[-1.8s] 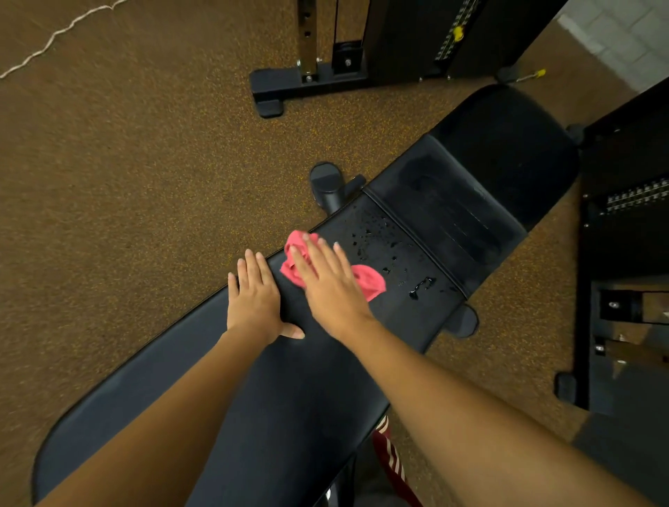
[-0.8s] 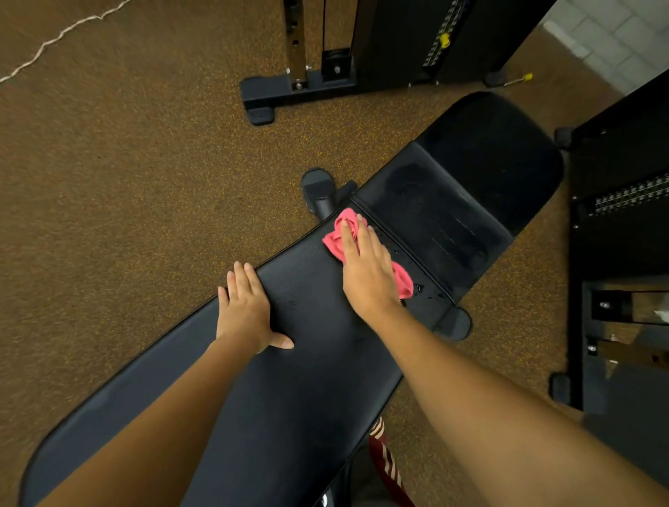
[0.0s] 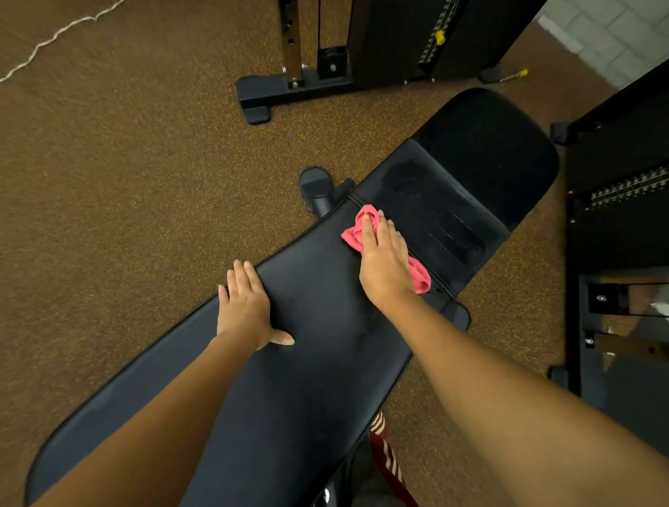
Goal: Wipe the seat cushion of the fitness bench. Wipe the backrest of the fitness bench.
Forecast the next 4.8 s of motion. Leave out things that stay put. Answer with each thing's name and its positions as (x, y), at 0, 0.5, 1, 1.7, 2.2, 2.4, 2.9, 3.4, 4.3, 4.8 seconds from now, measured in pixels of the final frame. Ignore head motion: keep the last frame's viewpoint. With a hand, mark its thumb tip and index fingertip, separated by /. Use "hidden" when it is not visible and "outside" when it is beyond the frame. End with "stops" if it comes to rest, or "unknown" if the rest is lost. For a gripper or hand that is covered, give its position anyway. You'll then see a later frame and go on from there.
pink cleaning cloth: (384, 249) (370, 258) (403, 268) (407, 270) (373, 310) (360, 324) (260, 294) (301, 308) (386, 319) (429, 306)
left hand: (295, 341)/(244, 261) (294, 342)/(243, 263) (296, 344)/(247, 260) (310, 345)/(290, 259) (394, 322)/(366, 266) (382, 321)/(354, 263) (272, 286)/(253, 248) (311, 318)/(311, 278) (390, 342)/(384, 309) (432, 324)/(439, 281)
right hand: (377, 252)/(376, 208) (357, 262)/(359, 216) (397, 274)/(385, 232) (402, 273)/(393, 228) (376, 283)/(377, 267) (395, 285)/(347, 298) (442, 295)/(441, 282) (450, 314)/(462, 279) (448, 320)/(464, 279) (451, 322)/(466, 278)

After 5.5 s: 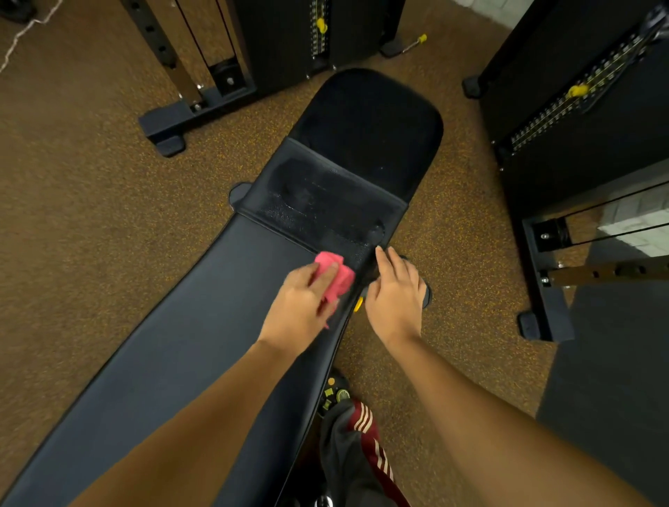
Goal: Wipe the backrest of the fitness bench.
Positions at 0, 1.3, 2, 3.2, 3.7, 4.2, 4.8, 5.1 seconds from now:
pink cleaning cloth: (330, 282) (310, 209) (330, 248) (290, 257) (290, 206) (289, 203) (287, 205) (272, 193)
left hand: (329, 309)/(330, 270) (312, 221)/(305, 189) (332, 270)/(337, 239) (296, 231)/(283, 221) (297, 202)/(268, 170) (300, 216)/(285, 188) (294, 221)/(279, 191) (284, 205)/(265, 178)
right hand: (378, 278)/(382, 246) (371, 206)/(389, 180) (373, 204)/(393, 180) (398, 193)/(408, 163) (374, 175)/(377, 147) (345, 183)/(346, 150) stops

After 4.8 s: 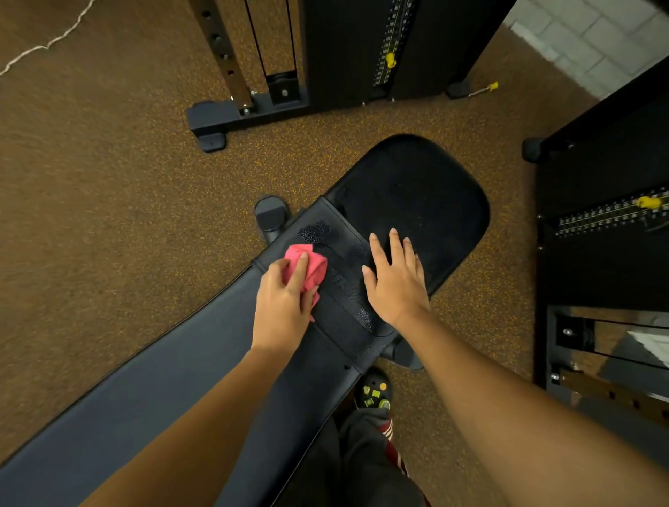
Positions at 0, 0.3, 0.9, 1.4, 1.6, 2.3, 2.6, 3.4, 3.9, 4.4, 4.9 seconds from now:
pink cleaning cloth: (304, 274) (292, 260) (299, 263) (303, 268) (301, 263) (317, 235) (342, 252) (348, 247) (330, 241) (377, 284) (371, 283)
left hand: (308, 292)/(300, 258) (301, 275)/(289, 243) (305, 282)/(297, 249) (307, 290)/(299, 259) (304, 276)/(296, 246) (327, 238)/(314, 206) (347, 259)/(344, 225) (351, 264)/(348, 231) (339, 254)/(329, 221) (386, 263)/(382, 260) (306, 263)/(289, 216)
right hand: (367, 265)/(376, 231) (370, 263)/(378, 230) (369, 263)/(378, 231) (369, 266)/(378, 232) (369, 265)/(377, 232) (376, 261)/(377, 233) (380, 263)/(376, 234) (385, 264)/(377, 233) (386, 258)/(383, 233) (366, 250)/(378, 236) (348, 290)/(343, 249)

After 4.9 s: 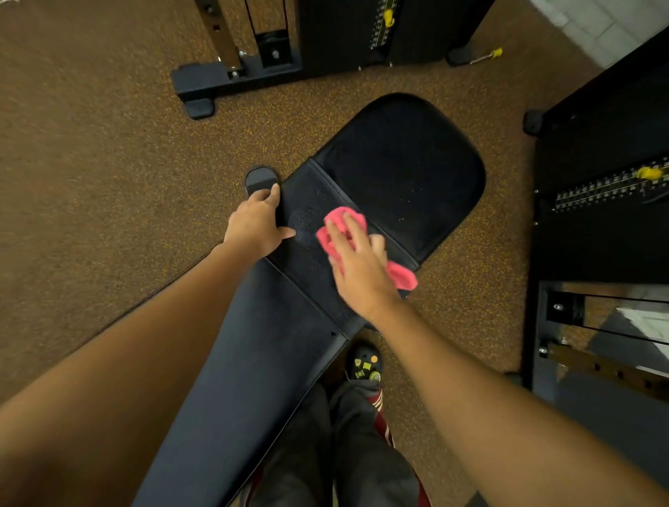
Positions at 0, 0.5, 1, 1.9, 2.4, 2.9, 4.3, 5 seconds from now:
pink cleaning cloth: (359, 249) (371, 256) (351, 268) (357, 273) (363, 290) (377, 261) (372, 196) (357, 164)
left hand: (292, 228)/(274, 178) (291, 229)/(273, 178) (292, 229)/(273, 178) (292, 227)/(273, 177) (292, 228)/(273, 178) (292, 227)/(274, 178) (346, 246)/(298, 167) (344, 244)/(298, 167)
right hand: (335, 255)/(330, 212) (358, 274)/(346, 228) (336, 289)/(317, 240) (353, 307)/(343, 260) (370, 325)/(350, 279) (366, 292)/(374, 246) (356, 209)/(341, 163) (343, 170)/(326, 131)

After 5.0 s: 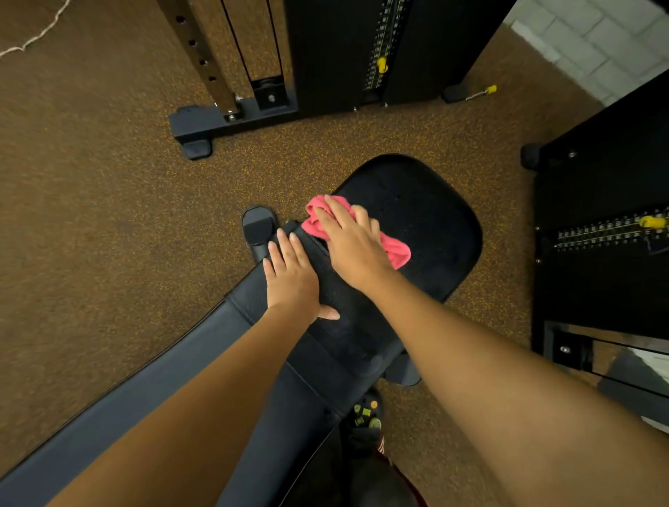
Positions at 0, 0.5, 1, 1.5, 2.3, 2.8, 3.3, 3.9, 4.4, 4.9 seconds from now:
pink cleaning cloth: (349, 230) (365, 225) (375, 238) (383, 216) (396, 190) (419, 182) (419, 197) (417, 232) (408, 212) (442, 225)
left hand: (337, 312)/(289, 234) (336, 313)/(288, 233) (338, 313)/(290, 232) (363, 297)/(327, 212) (357, 297)/(327, 213) (357, 297)/(326, 214) (359, 297)/(328, 212) (438, 235)/(416, 181) (426, 219)/(427, 174) (449, 233)/(466, 198)
right hand: (335, 237)/(318, 198) (356, 235)/(340, 197) (366, 252)/(348, 218) (363, 225)/(351, 192) (385, 190)/(384, 152) (408, 184)/(424, 148) (408, 199)/(419, 163) (489, 208)/(413, 207) (474, 248)/(483, 237) (461, 252)/(479, 240)

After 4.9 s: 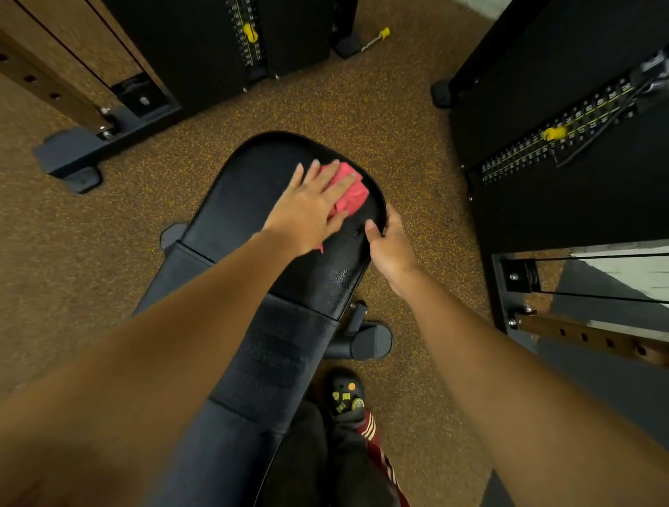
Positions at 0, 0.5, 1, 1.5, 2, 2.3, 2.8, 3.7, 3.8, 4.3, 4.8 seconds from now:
pink cleaning cloth: (334, 199) (338, 199) (347, 220) (343, 230) (337, 271) (318, 262) (329, 285) (297, 278) (270, 263) (198, 252) (210, 340)
left hand: (344, 206)/(351, 163) (352, 203)/(359, 162) (362, 228)/(374, 190) (365, 237)/(376, 199) (349, 288)/(358, 258) (336, 273)/(333, 240) (345, 300)/(349, 267) (306, 291)/(305, 256) (280, 274)/(273, 232) (203, 233)/(152, 197) (168, 304)/(220, 296)
right hand: (366, 221)/(385, 202) (367, 221)/(387, 201) (392, 200)/(390, 203) (378, 206)/(382, 202) (375, 214)/(383, 205) (369, 219)/(382, 206) (370, 219)/(382, 204) (370, 219)/(382, 206) (370, 219)/(383, 205) (365, 229)/(389, 211) (200, 273)/(204, 283)

